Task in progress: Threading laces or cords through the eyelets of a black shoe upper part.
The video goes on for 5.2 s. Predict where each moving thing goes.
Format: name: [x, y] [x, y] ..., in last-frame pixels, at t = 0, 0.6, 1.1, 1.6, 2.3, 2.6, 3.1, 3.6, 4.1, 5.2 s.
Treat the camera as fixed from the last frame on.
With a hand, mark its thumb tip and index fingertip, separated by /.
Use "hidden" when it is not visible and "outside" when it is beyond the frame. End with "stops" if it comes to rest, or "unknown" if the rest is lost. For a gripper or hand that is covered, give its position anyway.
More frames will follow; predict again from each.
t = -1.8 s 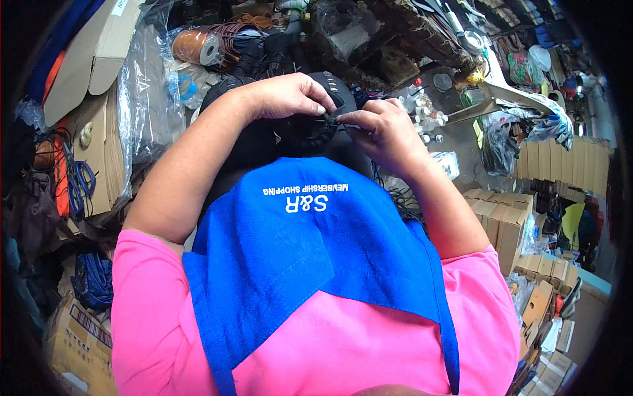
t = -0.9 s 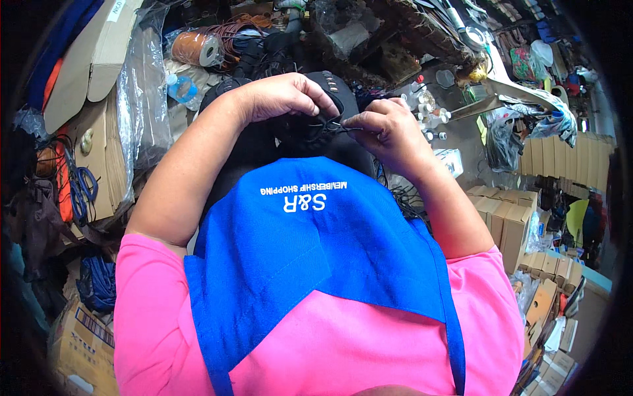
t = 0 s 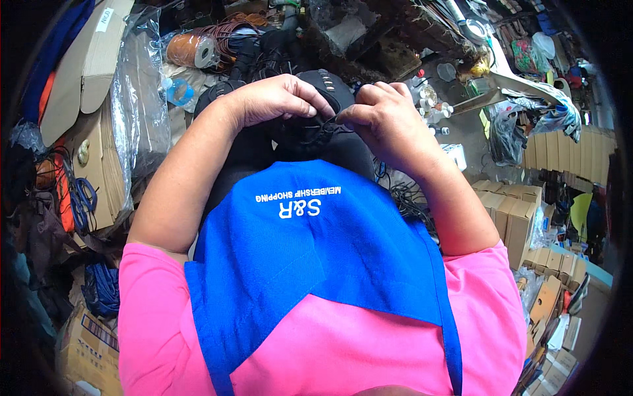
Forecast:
black shoe upper: [305, 125] [308, 126] [307, 124] [306, 117] [308, 118] [310, 117] [310, 116] [312, 116] [313, 119] [298, 112]
thin black lacing cord: [326, 124] [331, 123] [328, 122] [320, 119] [318, 121] [322, 121] [323, 123] [325, 121] [336, 116] [314, 115]
left hand: [314, 118]/[330, 116] [321, 121]/[334, 115] [321, 119]/[331, 114] [272, 113]/[302, 97] [287, 124]/[302, 115] [295, 126]/[309, 118] [297, 134]/[312, 119] [315, 127]/[314, 120] [304, 122]/[306, 114] [195, 119]/[200, 117]
right hand: [356, 126]/[347, 123] [355, 126]/[343, 119] [348, 126]/[337, 120] [352, 140]/[338, 122] [351, 124]/[337, 120] [350, 127]/[336, 121] [345, 132]/[334, 119] [334, 126]/[335, 121] [354, 143]/[356, 138] [405, 107]/[405, 108]

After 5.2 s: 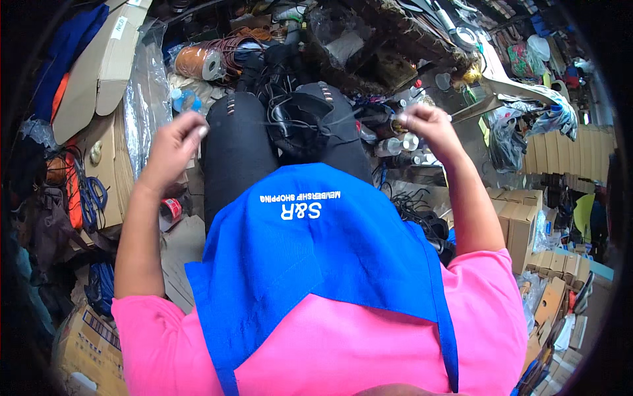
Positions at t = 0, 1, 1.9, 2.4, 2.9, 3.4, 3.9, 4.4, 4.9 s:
black shoe upper: [301, 123] [301, 123] [305, 134] [305, 139] [304, 135] [300, 124] stops
left hand: [205, 127]/[210, 125] [175, 127]/[175, 110] [318, 126]/[324, 124] [312, 137]/[328, 131] [304, 124]/[310, 114] [272, 156]/[269, 142] [205, 57]/[201, 96] [198, 107]/[198, 102] [286, 156]/[285, 136]
right hand: [401, 116]/[401, 117] [416, 149]/[409, 139] [338, 133]/[337, 125] [347, 138]/[336, 137] [344, 134]/[335, 131] [418, 111]/[408, 117] [387, 162]/[402, 168] [419, 113]/[415, 98] [329, 131]/[344, 137]

